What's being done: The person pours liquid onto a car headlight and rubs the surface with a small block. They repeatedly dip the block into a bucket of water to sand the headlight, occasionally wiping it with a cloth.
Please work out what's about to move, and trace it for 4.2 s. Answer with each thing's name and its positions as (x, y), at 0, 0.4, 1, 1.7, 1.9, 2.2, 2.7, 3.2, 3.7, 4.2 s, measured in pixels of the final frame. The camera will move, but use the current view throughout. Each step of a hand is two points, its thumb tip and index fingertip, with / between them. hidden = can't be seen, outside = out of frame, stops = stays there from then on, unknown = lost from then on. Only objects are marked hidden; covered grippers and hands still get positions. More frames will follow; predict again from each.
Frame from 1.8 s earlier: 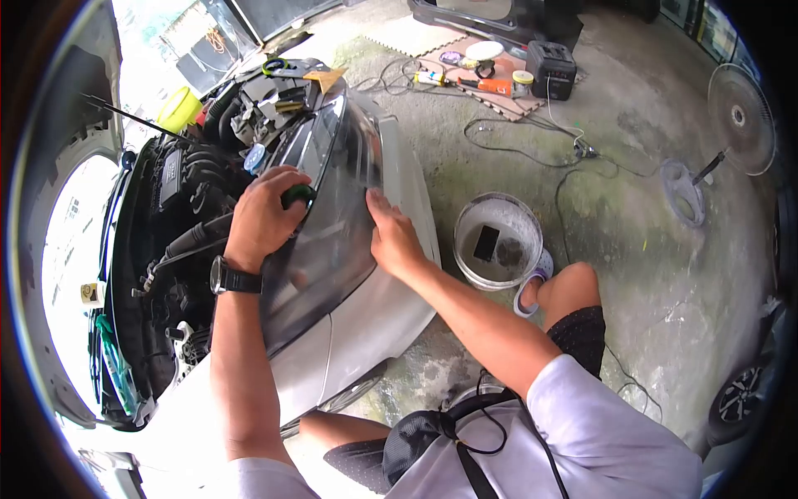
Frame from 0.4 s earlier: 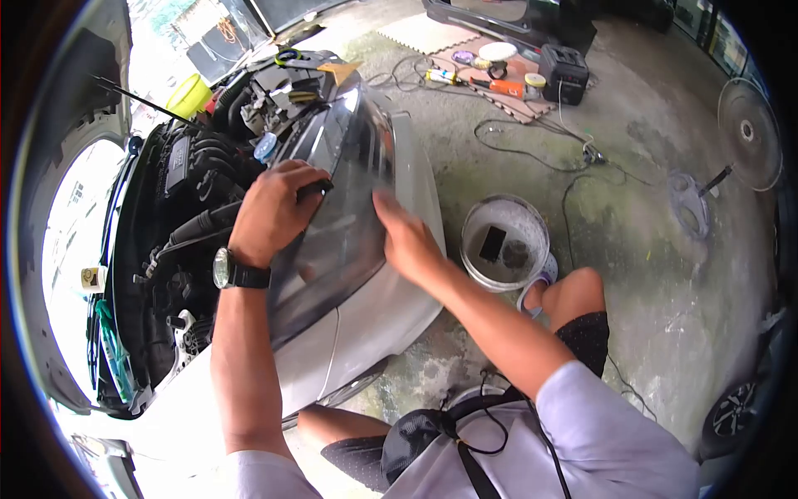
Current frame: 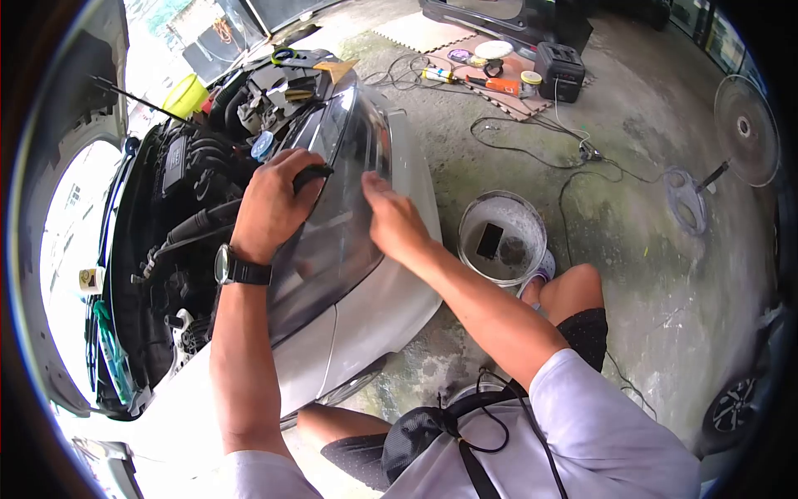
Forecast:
dark green cloth: (311, 176) (308, 174) (310, 181) (311, 183) (311, 183) (309, 211) (314, 196) (300, 170) stops
left hand: (318, 178)/(321, 158) (313, 178)/(315, 160) (310, 188)/(312, 170) (313, 187)/(316, 169) (310, 186)/(317, 164) (314, 246)/(319, 192) (315, 202)/(314, 182) (306, 174)/(296, 158) (307, 180)/(296, 165) (302, 180)/(293, 164)
right hand: (381, 215)/(365, 175) (371, 216)/(350, 180) (389, 256)/(368, 222) (384, 253)/(367, 213) (362, 282)/(338, 245) (365, 250)/(349, 209) (382, 244)/(368, 207) (364, 203)/(346, 170) (356, 245)/(331, 212) (360, 222)/(337, 186)

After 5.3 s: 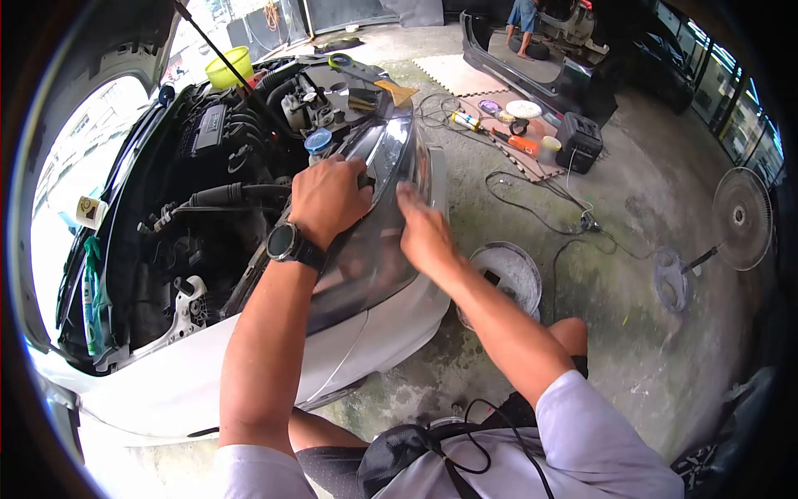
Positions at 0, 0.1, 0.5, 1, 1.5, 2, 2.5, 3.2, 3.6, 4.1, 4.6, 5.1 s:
small black sanding block: hidden hidden hidden (395, 243) (402, 223) (409, 205) (415, 188) hidden hidden hidden hidden hidden
dark green cloth: (364, 181) (365, 182) (368, 184) (368, 184) (368, 185) (368, 184) (369, 184) (369, 185) (370, 185) (378, 191) (390, 196) (369, 189)
left hand: (364, 188)/(358, 171) (364, 188)/(358, 171) (367, 190)/(361, 173) (368, 187)/(362, 170) (374, 190)/(368, 172) (373, 190)/(368, 172) (374, 189)/(369, 168) (372, 191)/(369, 172) (375, 189)/(370, 169) (384, 197)/(384, 177) (390, 201)/(394, 193) (375, 187)/(373, 178)
right hand: (414, 215)/(400, 182) (405, 267)/(386, 229) (408, 260)/(394, 220) (411, 279)/(395, 240) (416, 260)/(400, 224) (413, 237)/(404, 199) (419, 217)/(411, 180) (417, 261)/(407, 223) (413, 269)/(404, 232) (417, 248)/(412, 209) (415, 230)/(411, 193) (411, 256)/(406, 217)

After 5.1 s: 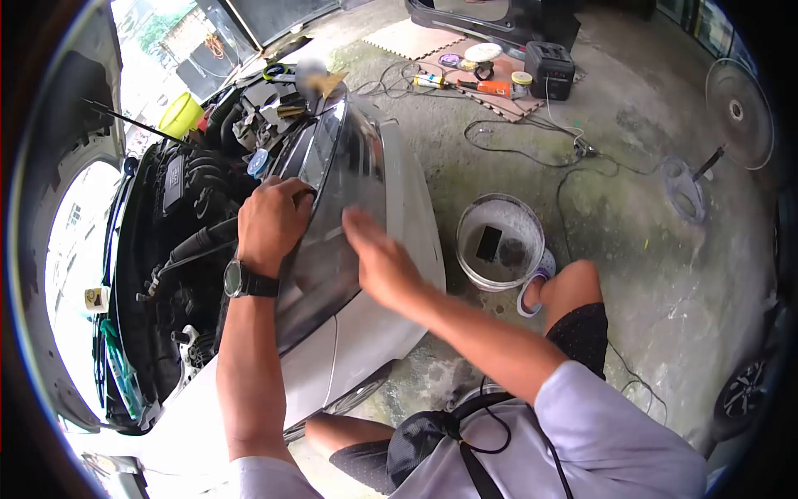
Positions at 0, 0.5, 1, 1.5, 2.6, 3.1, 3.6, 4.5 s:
right hand: (368, 247)/(349, 211) (378, 274)/(359, 237) (384, 244)/(366, 210) (375, 228)/(359, 192) (370, 247)/(347, 208) (369, 218)/(346, 182) (367, 229)/(345, 192) (373, 260)/(355, 226)

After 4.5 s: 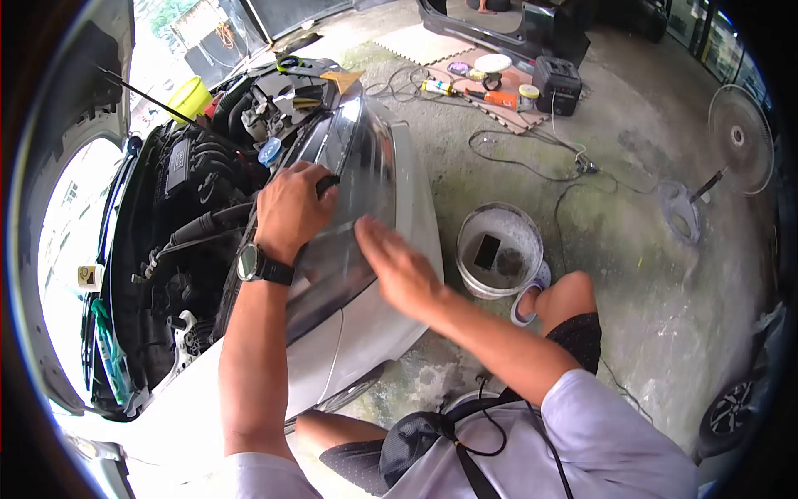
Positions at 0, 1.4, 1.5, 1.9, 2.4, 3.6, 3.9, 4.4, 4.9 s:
small black sanding block: hidden hidden (376, 183) (366, 210) (354, 248) (361, 264) hidden hidden hidden
dark green cloth: (325, 186) (327, 186) (326, 186) (327, 185) (327, 185) (304, 201) stops
left hand: (331, 190)/(326, 178) (332, 190)/(327, 175) (331, 189)/(328, 173) (331, 188)/(327, 172) (331, 187)/(328, 171) (348, 288)/(361, 260) (372, 235)/(385, 208) (379, 222)/(392, 198) (382, 219)/(392, 195)
right hand: (382, 257)/(367, 221) (384, 248)/(366, 211) (383, 212)/(369, 176) (378, 227)/(363, 189) (379, 276)/(361, 238) (502, 221)/(488, 212) (506, 218)/(492, 212) (505, 215)/(493, 208) (507, 209)/(495, 204)

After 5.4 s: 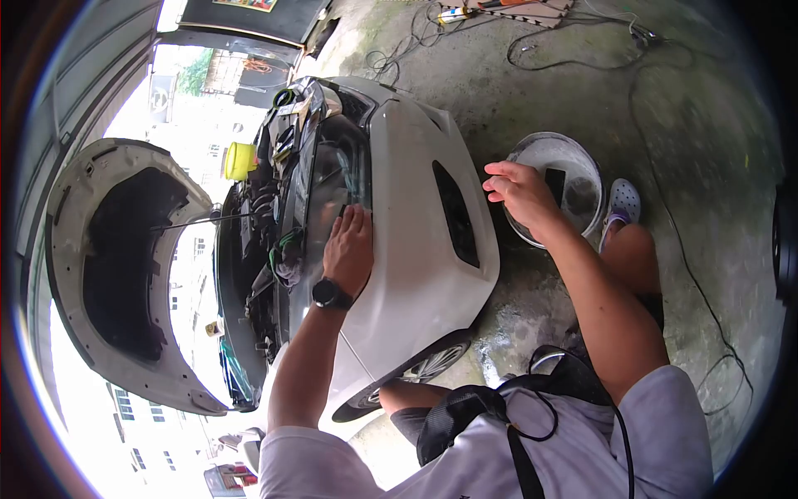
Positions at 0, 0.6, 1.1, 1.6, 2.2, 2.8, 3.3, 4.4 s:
small black sanding block: (344, 212) hidden hidden hidden (417, 321) hidden hidden (300, 263)
left hand: (358, 237)/(364, 210) (359, 247)/(363, 222) (359, 248)/(365, 221) (350, 257)/(358, 230) (415, 346)/(421, 327) (285, 261)/(272, 251) (288, 257)/(280, 240) (281, 268)/(273, 256)
right hand: (490, 176)/(485, 169) (498, 174)/(493, 165) (501, 170)/(495, 163) (495, 178)/(490, 169) (420, 300)/(406, 307) (350, 250)/(324, 233) (339, 243)/(317, 224) (285, 256)/(292, 249)

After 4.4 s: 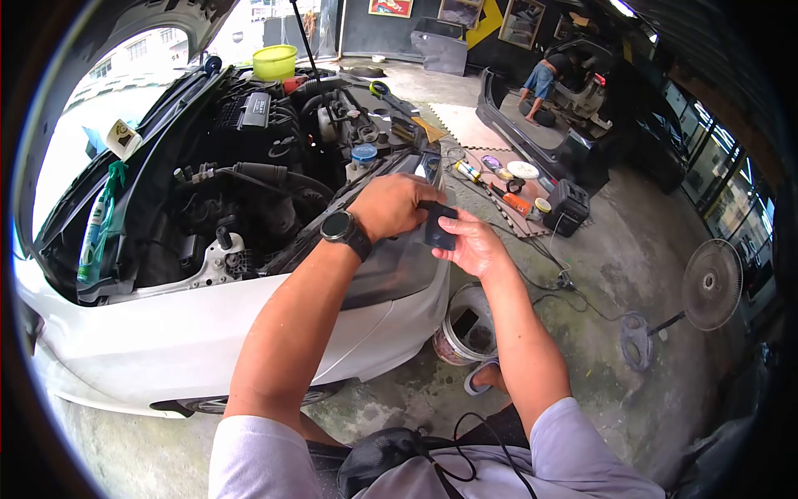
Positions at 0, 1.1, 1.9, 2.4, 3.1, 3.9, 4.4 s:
small black sanding block: (440, 228) (412, 229) (435, 224) (435, 224) (437, 213) (441, 203) (442, 199)
left hand: (428, 214)/(444, 202) (400, 200)/(397, 188) (402, 203)/(400, 191) stops
right hand: (441, 212)/(441, 213) (427, 239)/(416, 223) (422, 212)/(427, 219) (418, 215)/(423, 217) (423, 206)/(428, 209) (427, 198)/(430, 201) (427, 197)/(429, 202)

